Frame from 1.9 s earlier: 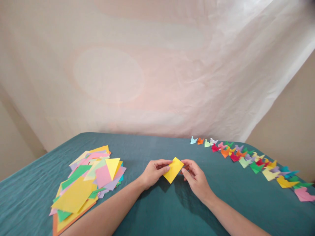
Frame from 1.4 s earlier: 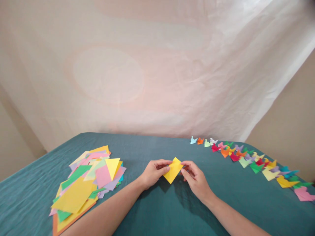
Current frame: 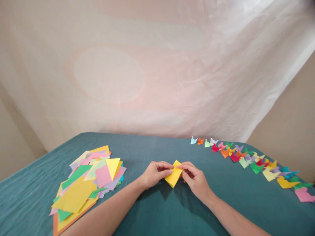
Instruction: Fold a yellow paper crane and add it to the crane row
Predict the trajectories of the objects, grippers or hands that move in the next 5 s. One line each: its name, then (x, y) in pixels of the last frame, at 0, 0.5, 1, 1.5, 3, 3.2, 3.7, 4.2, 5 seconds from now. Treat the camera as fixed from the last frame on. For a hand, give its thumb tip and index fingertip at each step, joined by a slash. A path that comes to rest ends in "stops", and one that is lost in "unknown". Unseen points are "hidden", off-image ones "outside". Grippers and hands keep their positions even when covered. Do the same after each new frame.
right hand: (182, 171)/(178, 171) (182, 171)/(178, 170) (182, 171)/(179, 170) (182, 172)/(178, 171) (181, 174)/(181, 169) (180, 175)/(178, 174) (180, 174)/(179, 177) (182, 172)/(181, 174) (184, 172)/(181, 173)

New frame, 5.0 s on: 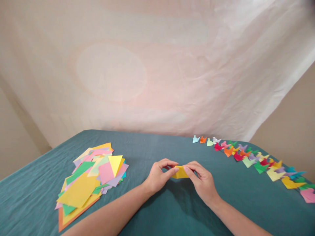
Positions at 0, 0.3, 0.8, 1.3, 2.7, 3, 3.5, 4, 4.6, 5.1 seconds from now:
yellow origami paper: (181, 172) (181, 168) (182, 168) (179, 170) (180, 172) (180, 173) (181, 175) (182, 176) (182, 179) (182, 180)
left hand: (178, 169)/(179, 167) (174, 165)/(176, 164) (175, 168)/(179, 164) (175, 167)/(176, 168) (180, 174)/(182, 173) (179, 172)/(181, 174) (179, 173)/(178, 175) (180, 173)/(178, 176) (181, 175)/(181, 178) (179, 175)/(178, 180)

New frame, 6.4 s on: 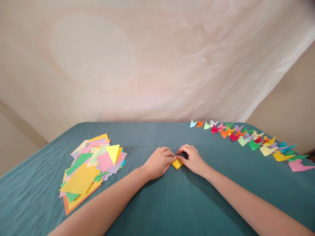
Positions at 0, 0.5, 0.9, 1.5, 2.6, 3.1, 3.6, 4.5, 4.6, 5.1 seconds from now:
left hand: (173, 162)/(178, 163) (169, 162)/(179, 157) (169, 163)/(178, 157) (170, 164)/(178, 157) (169, 165)/(178, 157) (170, 165)/(178, 157) (170, 164)/(178, 157) (171, 166)/(176, 156) (173, 170)/(178, 159) (175, 174)/(174, 160)
right hand: (178, 157)/(178, 155) (181, 161)/(176, 163) (183, 163)/(175, 164) (183, 166)/(175, 165) (192, 176)/(176, 174) (190, 163)/(178, 160) (191, 164)/(179, 164) (184, 168)/(174, 166) (183, 169)/(174, 166) (185, 169)/(175, 168)

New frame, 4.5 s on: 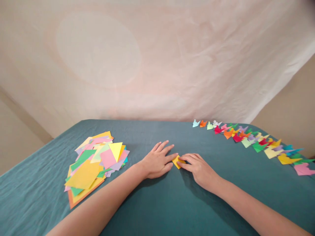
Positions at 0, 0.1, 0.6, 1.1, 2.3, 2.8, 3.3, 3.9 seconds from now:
left hand: (173, 165)/(179, 155) (175, 169)/(180, 158) (177, 173)/(176, 159) (175, 170)/(176, 161) (182, 171)/(178, 166) (179, 168)/(181, 166) (178, 168)/(182, 167) (175, 174)/(178, 169)
right hand: (186, 168)/(176, 165) (185, 168)/(176, 165) (187, 168)/(177, 167) (189, 169)/(177, 167) (196, 162)/(187, 162) (189, 165)/(183, 162) (188, 165)/(182, 163) (185, 164)/(182, 166)

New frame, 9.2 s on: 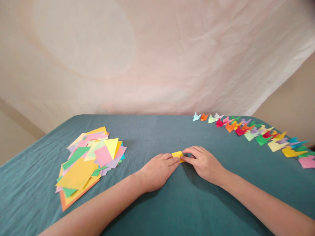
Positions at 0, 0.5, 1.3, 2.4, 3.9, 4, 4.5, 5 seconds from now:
left hand: (173, 171)/(182, 163) (173, 171)/(182, 164) (174, 171)/(181, 165) (168, 166)/(181, 164) (171, 166)/(180, 164) (172, 167)/(180, 164) (173, 167)/(180, 164) (167, 166)/(180, 162)

